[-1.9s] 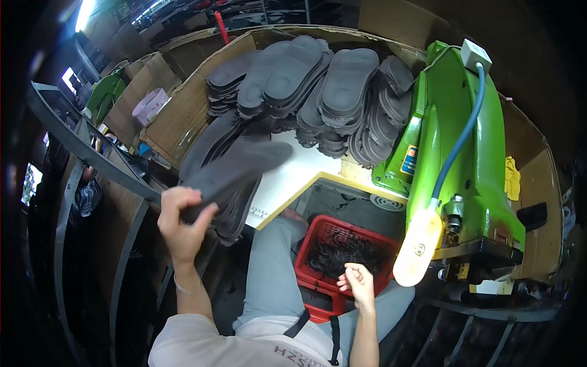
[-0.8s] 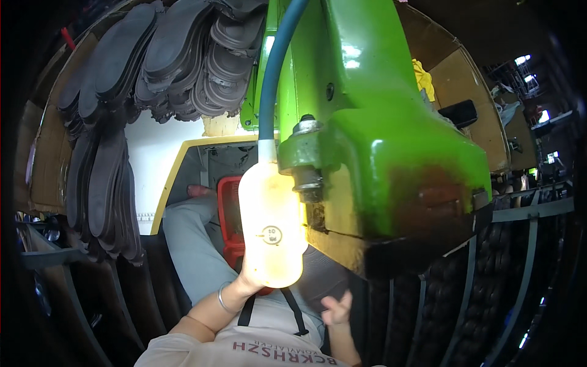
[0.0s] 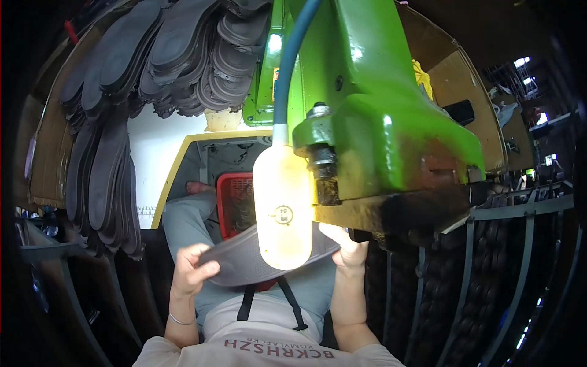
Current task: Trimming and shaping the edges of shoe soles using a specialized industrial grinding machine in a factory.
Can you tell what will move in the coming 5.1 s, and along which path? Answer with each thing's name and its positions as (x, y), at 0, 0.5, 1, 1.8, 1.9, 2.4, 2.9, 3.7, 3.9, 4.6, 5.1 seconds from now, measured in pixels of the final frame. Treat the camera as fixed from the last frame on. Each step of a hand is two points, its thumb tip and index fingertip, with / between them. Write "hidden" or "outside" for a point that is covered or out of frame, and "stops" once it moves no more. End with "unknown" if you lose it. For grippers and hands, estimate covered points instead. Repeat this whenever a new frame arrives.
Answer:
dark grey shoe sole: (263, 255) (300, 258) (328, 257) (247, 250) (258, 260) (322, 261) (392, 112) hidden hidden (396, 116) (390, 116)
dark grey shoe sole: hidden hidden hidden hidden hidden hidden (95, 177) (282, 262) (303, 257) (358, 101) (366, 98)
left hand: (217, 266)/(219, 259) (289, 239)/(289, 231) (288, 249)/(285, 229) (204, 246)/(190, 247) (228, 269)/(212, 266) (233, 267)/(225, 248) (95, 210)/(77, 200) (266, 248)/(262, 210) (299, 244)/(303, 229) (356, 125)/(345, 121) (339, 135)/(323, 124)
right hand: (326, 230)/(337, 210) (288, 289)/(290, 270) (394, 256)/(394, 242) (307, 225)/(308, 215) (307, 224)/(310, 212) (374, 209)/(390, 198) (394, 143)/(409, 144) (316, 277)/(325, 256) (312, 282)/(314, 271) (413, 121)/(415, 122) (403, 119)/(405, 119)

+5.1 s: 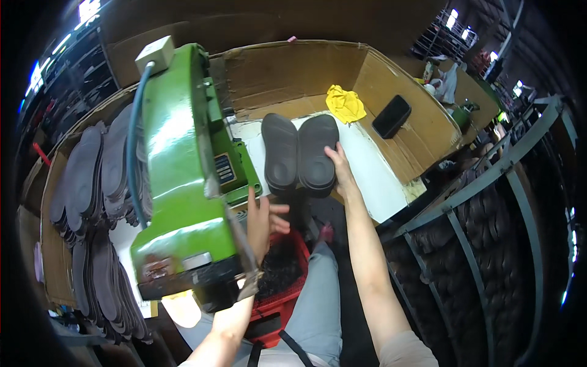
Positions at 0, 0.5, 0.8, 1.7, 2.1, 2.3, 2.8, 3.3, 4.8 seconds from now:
dark grey shoe sole: hidden (73, 288) (74, 289) (273, 312) (285, 311) (280, 306) (214, 315) (224, 314) (291, 313)
left hand: (265, 197)/(254, 190) (100, 313)/(82, 312) (89, 308)/(77, 309) (264, 290)/(257, 291) (261, 314)/(257, 304) (255, 317)/(247, 300) (186, 326)/(185, 314) (212, 323)/(205, 311) (259, 313)/(251, 290)
right hand: (328, 149)/(337, 145) (342, 206)/(339, 198) (298, 255)/(297, 249) (278, 343)/(277, 325) (331, 324)/(335, 303) (352, 285)/(359, 263) (292, 282)/(290, 263) (269, 286)/(274, 264) (360, 306)/(361, 290)

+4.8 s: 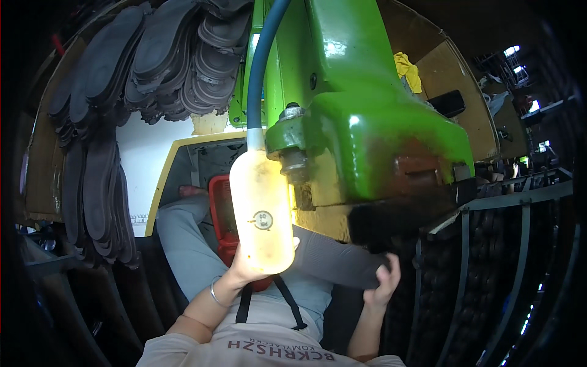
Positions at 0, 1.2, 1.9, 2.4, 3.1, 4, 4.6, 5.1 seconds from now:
dark grey shoe sole: (326, 259) (261, 245) (233, 238) (257, 252) (231, 243) (403, 95) hidden hidden
dark grey shoe sole: (99, 183) (99, 183) (99, 183) (99, 183) (99, 183) (99, 183) (250, 251) (300, 251)
left hand: (288, 252)/(286, 224) (218, 245)/(213, 236) (167, 219)/(171, 212) (212, 269)/(209, 262) (178, 226)/(173, 221) (112, 221)/(96, 212) (224, 276)/(206, 238) (300, 228)/(300, 212)
right hand: (381, 269)/(384, 254) (346, 213)/(349, 202) (312, 225)/(317, 207) (303, 218)/(316, 196) (299, 231)/(303, 222) (403, 133)/(422, 129) (305, 256)/(289, 231) (279, 292)/(283, 269)

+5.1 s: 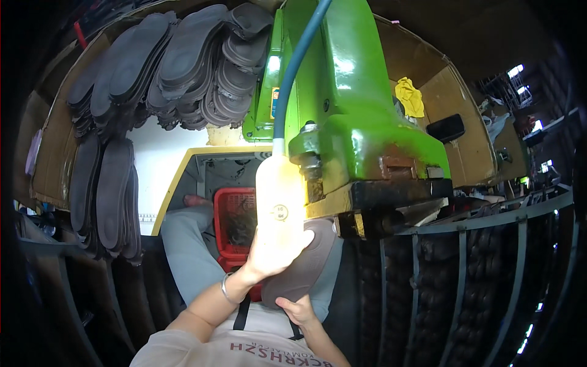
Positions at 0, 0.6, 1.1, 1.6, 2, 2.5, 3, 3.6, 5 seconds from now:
dark grey shoe sole: (301, 261) (310, 243) (297, 239) (302, 238) (257, 257) (286, 260) (265, 261) (277, 251) (311, 241)
left hand: (304, 238)/(304, 223) (271, 241)/(265, 224) (283, 248)/(280, 231) (267, 240)/(265, 226) (212, 277)/(213, 270) (287, 248)/(288, 238) (261, 249)/(252, 243) (278, 233)/(273, 223) (273, 236)/(271, 218)
right hand: (278, 301)/(283, 279) (370, 249)/(377, 230) (381, 244)/(390, 226) (389, 232)/(385, 220) (327, 238)/(329, 223) (341, 236)/(349, 218) (307, 234)/(318, 217) (337, 233)/(345, 214) (386, 224)/(388, 211)

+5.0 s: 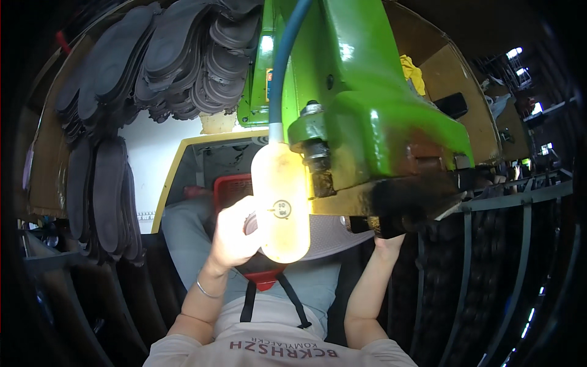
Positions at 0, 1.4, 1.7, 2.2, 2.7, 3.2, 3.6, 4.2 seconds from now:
dark grey shoe sole: (316, 234) (249, 233) (254, 255) (293, 252) (432, 168) hidden hidden hidden
dark grey shoe sole: (109, 193) (109, 193) (109, 193) (109, 193) (109, 193) (185, 250) (299, 261) (319, 258)
left hand: (275, 227)/(272, 207) (189, 214)/(187, 202) (204, 262)/(191, 257) (264, 280)/(256, 268) (113, 218)/(95, 209) (176, 279)/(153, 254) (298, 251)/(294, 241) (293, 237)/(298, 234)
right hand: (392, 207)/(393, 194) (332, 215)/(332, 198) (302, 224)/(308, 207) (310, 218)/(327, 203) (426, 185)/(434, 186) (315, 226)/(302, 211) (304, 282)/(307, 263) (339, 287)/(344, 268)

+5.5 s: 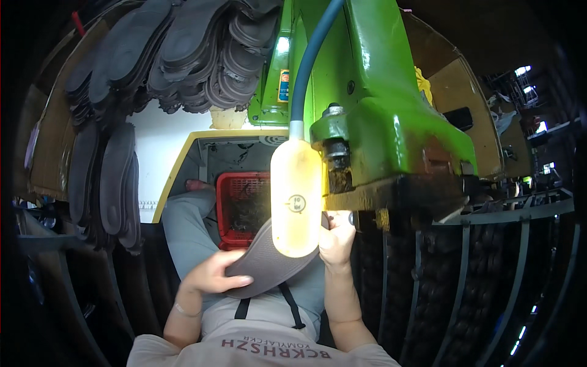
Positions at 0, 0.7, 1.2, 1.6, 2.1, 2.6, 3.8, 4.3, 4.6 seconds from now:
dark grey shoe sole: (273, 257) (331, 258) (329, 242) (337, 252) (328, 245) (326, 250) (295, 231) (261, 241) (277, 250)
left hand: (253, 280)/(258, 261) (290, 236)/(292, 218) (294, 229)/(292, 210) (295, 225)/(295, 216) (286, 227)/(285, 213) (306, 239)/(304, 230) (246, 224)/(246, 211) (208, 251)/(206, 250) (257, 283)/(259, 276)
right hand: (300, 226)/(310, 207) (354, 294)/(354, 280) (374, 246)/(376, 227) (345, 281)/(340, 267) (395, 238)/(391, 225) (348, 267)/(341, 252) (365, 210)/(361, 197) (300, 222)/(307, 199) (293, 219)/(301, 207)

